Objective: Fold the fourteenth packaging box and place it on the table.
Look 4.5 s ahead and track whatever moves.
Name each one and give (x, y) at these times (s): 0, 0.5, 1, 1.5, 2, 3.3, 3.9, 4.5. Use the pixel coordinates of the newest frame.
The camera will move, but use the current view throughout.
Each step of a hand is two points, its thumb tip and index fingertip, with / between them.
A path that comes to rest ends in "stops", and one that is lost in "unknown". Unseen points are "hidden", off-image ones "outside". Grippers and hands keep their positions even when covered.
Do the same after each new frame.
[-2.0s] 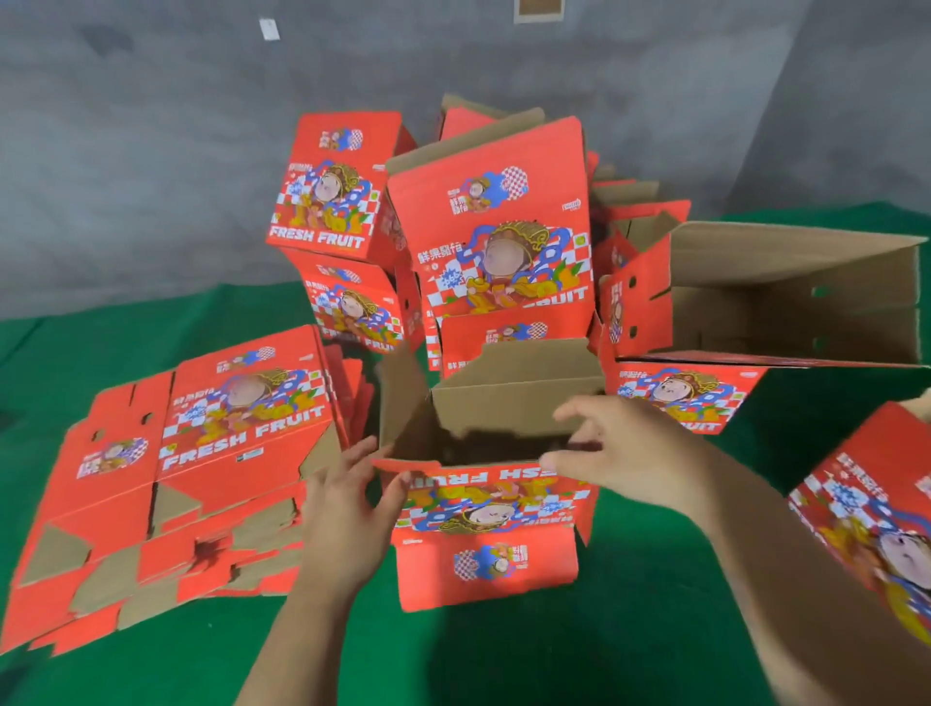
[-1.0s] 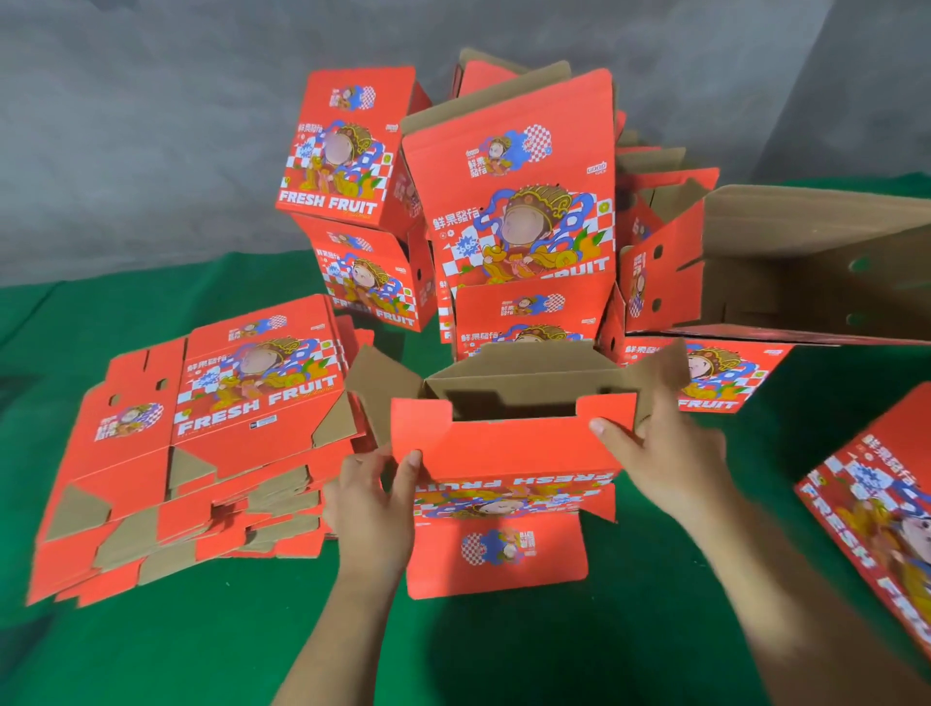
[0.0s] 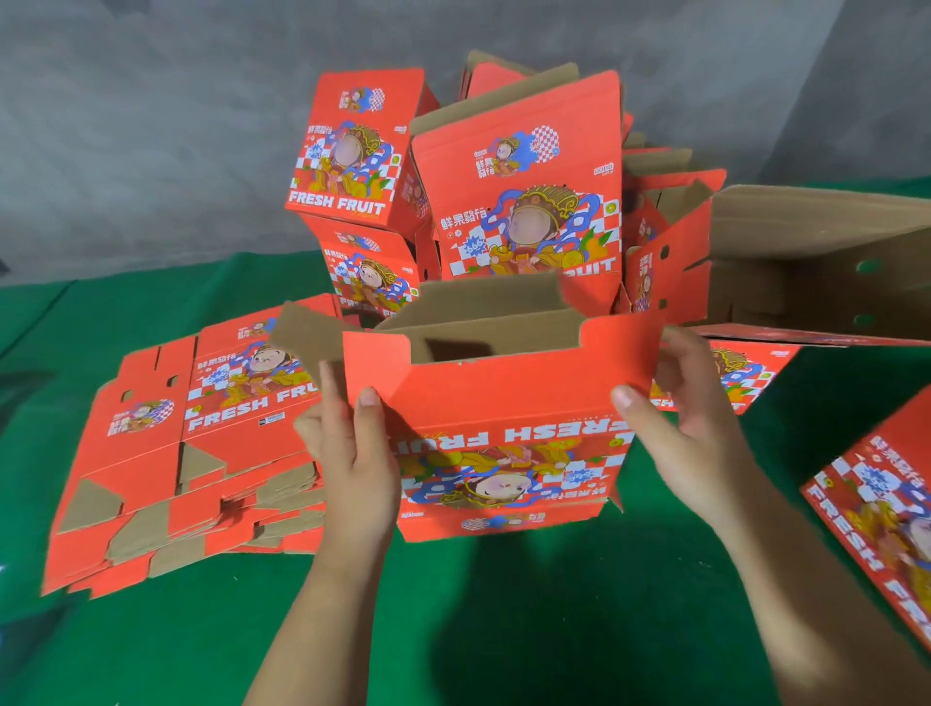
red fresh fruit packaging box: (502, 422) (500, 493) (514, 514) (504, 511) (501, 500) (540, 519) (509, 418) (481, 342)
left hand: (361, 399)/(328, 362) (392, 452)/(361, 424) (408, 494)/(397, 430) (413, 490)/(427, 452) (442, 434)/(426, 385) (411, 422)/(440, 446) (426, 479)/(428, 442) (425, 369)/(417, 371)
right hand: (616, 396)/(629, 341) (583, 447)/(583, 403) (583, 489)/(626, 417) (514, 480)/(536, 392) (554, 488)/(561, 444) (629, 409)/(624, 431) (597, 467)/(597, 448) (534, 373)/(543, 370)

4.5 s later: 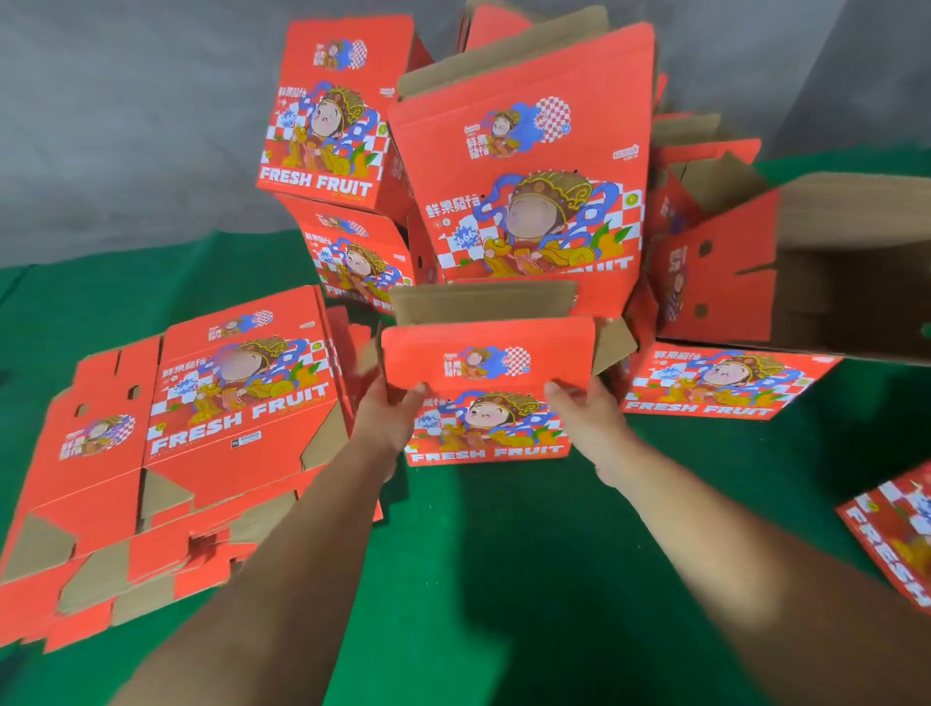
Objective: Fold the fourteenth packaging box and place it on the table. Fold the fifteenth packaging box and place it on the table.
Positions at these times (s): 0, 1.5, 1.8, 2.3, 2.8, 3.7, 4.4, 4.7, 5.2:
red fresh fruit packaging box: (490, 386) (432, 375) stops
red fresh fruit packaging box: (189, 415) (216, 418) (289, 394) (415, 422) (448, 458) (436, 414) (449, 404) (422, 404) (365, 395)
left hand: (420, 384)/(410, 383) (257, 544)/(220, 503) (291, 559)/(214, 501) (407, 556)/(401, 523) (474, 608)/(465, 545) (355, 570)/(398, 546) (516, 600)/(456, 504) (471, 575)/(425, 490) (319, 527)/(326, 506)
right hand: (547, 390)/(556, 385) (340, 434)/(324, 436) (406, 434)/(384, 437) (599, 459)/(584, 443) (629, 517)/(615, 464) (544, 523)/(548, 486) (524, 475)/(524, 498) (493, 458)/(480, 452) (527, 463)/(516, 391)

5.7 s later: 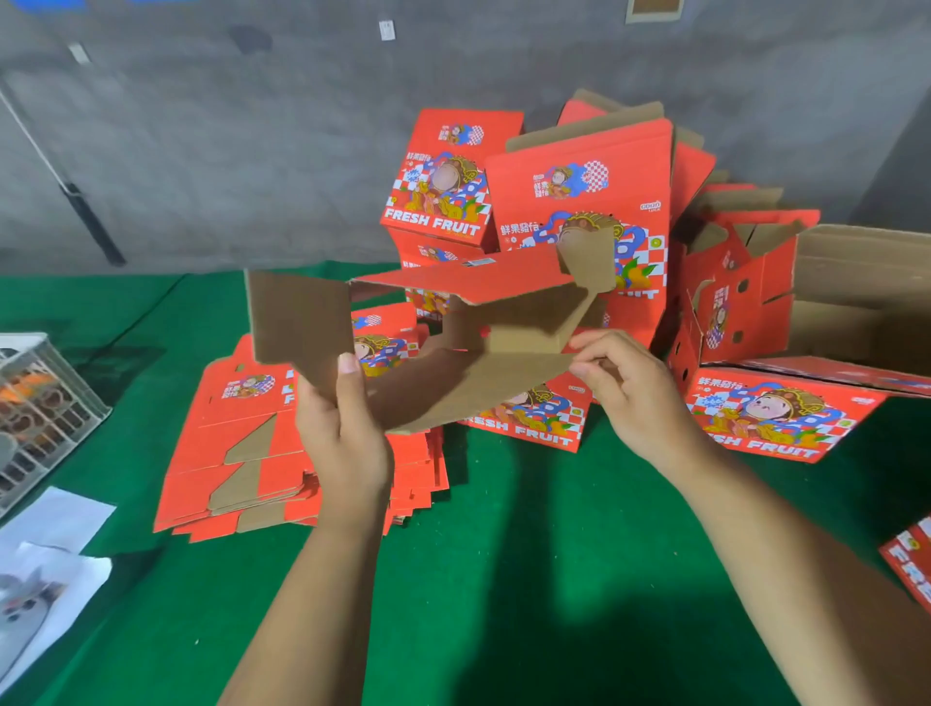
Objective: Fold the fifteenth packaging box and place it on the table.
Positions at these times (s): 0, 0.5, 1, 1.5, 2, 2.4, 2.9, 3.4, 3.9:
red fresh fruit packaging box: (451, 335) (480, 338) (553, 371) (558, 395) (550, 455) (547, 461) (536, 466) (526, 458) (523, 442)
left hand: (343, 359)/(346, 332) (355, 304)/(357, 265) (426, 322)/(426, 297) (440, 336)/(436, 315) (413, 371)/(424, 353) (411, 411)/(410, 394) (447, 416)/(454, 378) (489, 415)/(477, 382) (481, 381)/(458, 349)
right hand: (575, 370)/(573, 370) (610, 319)/(604, 320) (684, 324)/(723, 279) (679, 328)/(702, 298) (652, 327)/(672, 300) (624, 399)/(646, 359) (610, 438)/(607, 405) (560, 413)/(564, 363) (579, 436)/(572, 426)

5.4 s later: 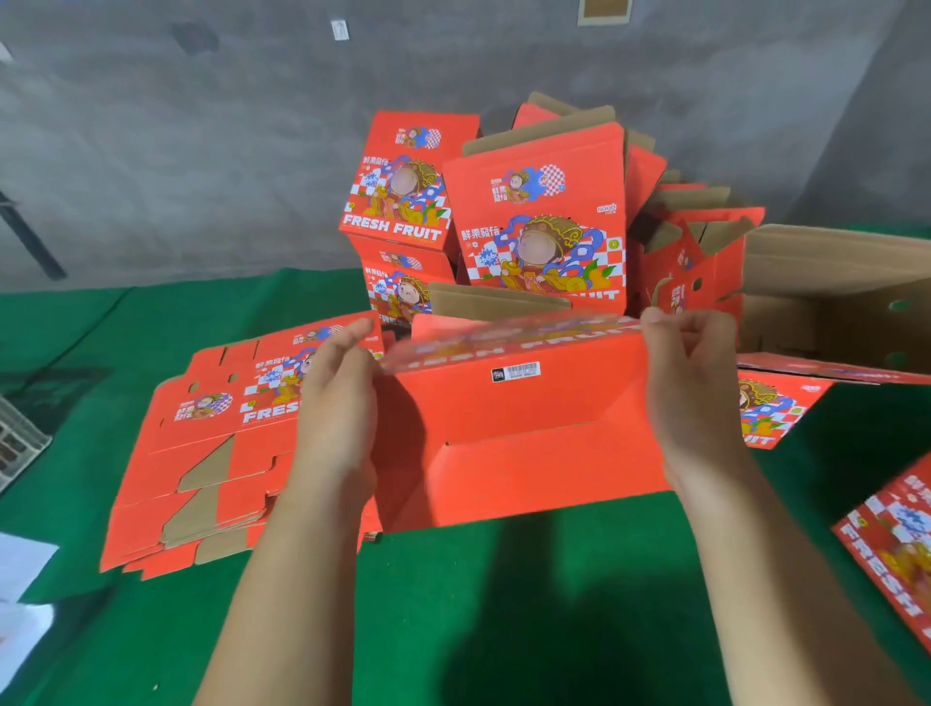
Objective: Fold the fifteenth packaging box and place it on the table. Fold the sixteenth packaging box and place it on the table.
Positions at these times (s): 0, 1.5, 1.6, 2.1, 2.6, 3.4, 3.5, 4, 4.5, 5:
red fresh fruit packaging box: (524, 422) (503, 207) (499, 212) (484, 245) (486, 259) (509, 313) stops
red fresh fruit packaging box: (240, 408) (240, 408) (240, 408) (240, 408) (240, 408) (240, 408) (240, 408) (240, 408) (240, 408) (263, 393)
left hand: (366, 359)/(382, 325) (444, 257)/(404, 223) (438, 264)/(400, 233) (438, 311)/(407, 310) (447, 367)/(389, 333) (443, 368)/(452, 375) (438, 375)/(447, 382) (338, 433)/(343, 429) (349, 490)/(335, 451) (324, 494)/(314, 459)
right hand: (655, 315)/(665, 332) (559, 272)/(568, 256) (558, 278)/(566, 262) (542, 328)/(554, 312) (553, 331)/(551, 325) (491, 410)/(506, 396) (473, 409)/(478, 395) (378, 441)/(382, 433) (359, 431)/(386, 419) (369, 429)/(369, 433)

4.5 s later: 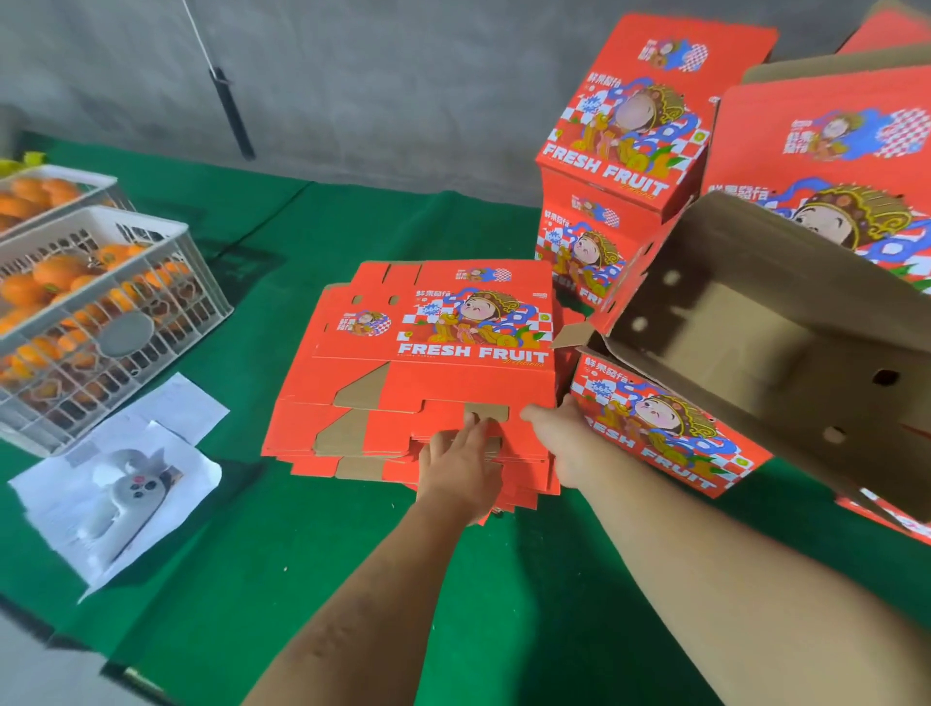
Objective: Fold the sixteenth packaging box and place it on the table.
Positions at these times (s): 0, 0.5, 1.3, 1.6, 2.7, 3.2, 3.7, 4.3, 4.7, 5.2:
red fresh fruit packaging box: (436, 335) (432, 334) (502, 436) (564, 495) (794, 495) (755, 541) (770, 541) (780, 552) (772, 548) (795, 562)
left hand: (495, 465)/(487, 416) (476, 466)/(472, 424) (558, 494)/(580, 467) (663, 523)/(670, 542) (791, 521)/(722, 439) (703, 506)/(669, 464) (685, 463)/(695, 487) (695, 493)/(628, 403) (648, 483)/(666, 438) (727, 511)/(720, 473)
right hand: (521, 406)/(548, 398) (536, 409)/(534, 413) (792, 489)/(787, 466) (742, 551)/(794, 502) (924, 592)/outside (913, 601)/(902, 567) outside (908, 589)/outside (804, 539)/(864, 461) (785, 556)/(888, 471)

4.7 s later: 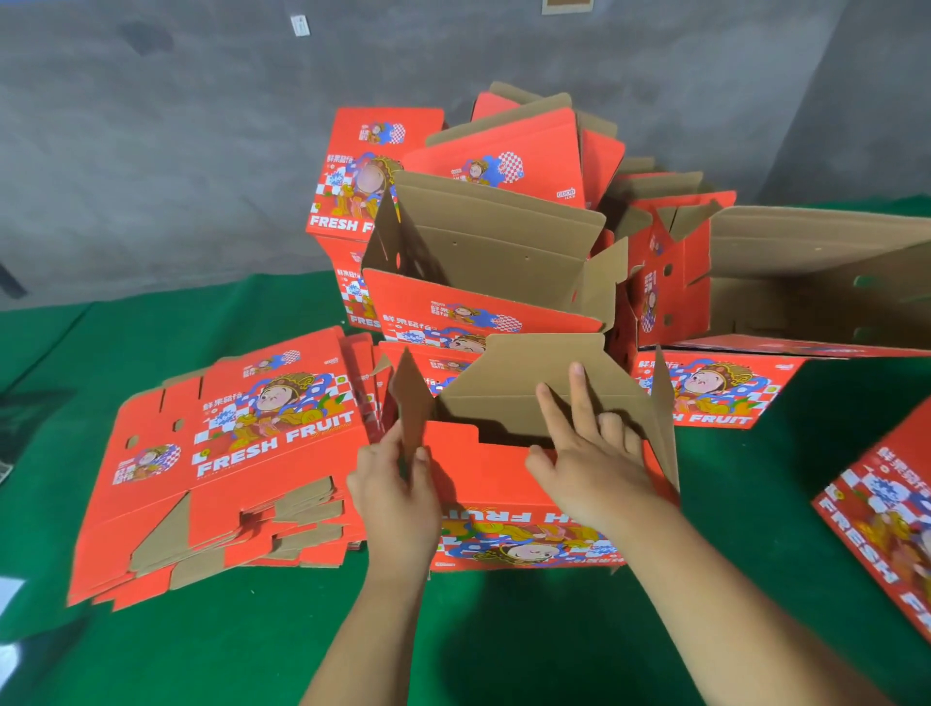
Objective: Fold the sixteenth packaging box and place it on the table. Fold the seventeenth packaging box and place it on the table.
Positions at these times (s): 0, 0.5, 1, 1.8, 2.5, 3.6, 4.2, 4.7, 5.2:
red fresh fruit packaging box: (527, 466) (538, 467) (536, 465) (545, 473) (577, 501) (543, 477) (523, 398) (569, 342) (565, 359)
left hand: (418, 455)/(418, 415) (466, 450)/(464, 426) (491, 412)/(463, 340) (512, 438)/(459, 380) (450, 424)/(450, 425) (473, 509)/(427, 444) (476, 418)/(439, 395) (519, 366)/(510, 343) (459, 429)/(470, 429)
right hand: (522, 447)/(544, 380) (505, 464)/(552, 380) (606, 458)/(663, 392) (571, 446)/(606, 389) (684, 399)/(683, 417) (608, 536)/(622, 501) (578, 426)/(599, 412) (607, 369)/(631, 359) (475, 426)/(471, 418)

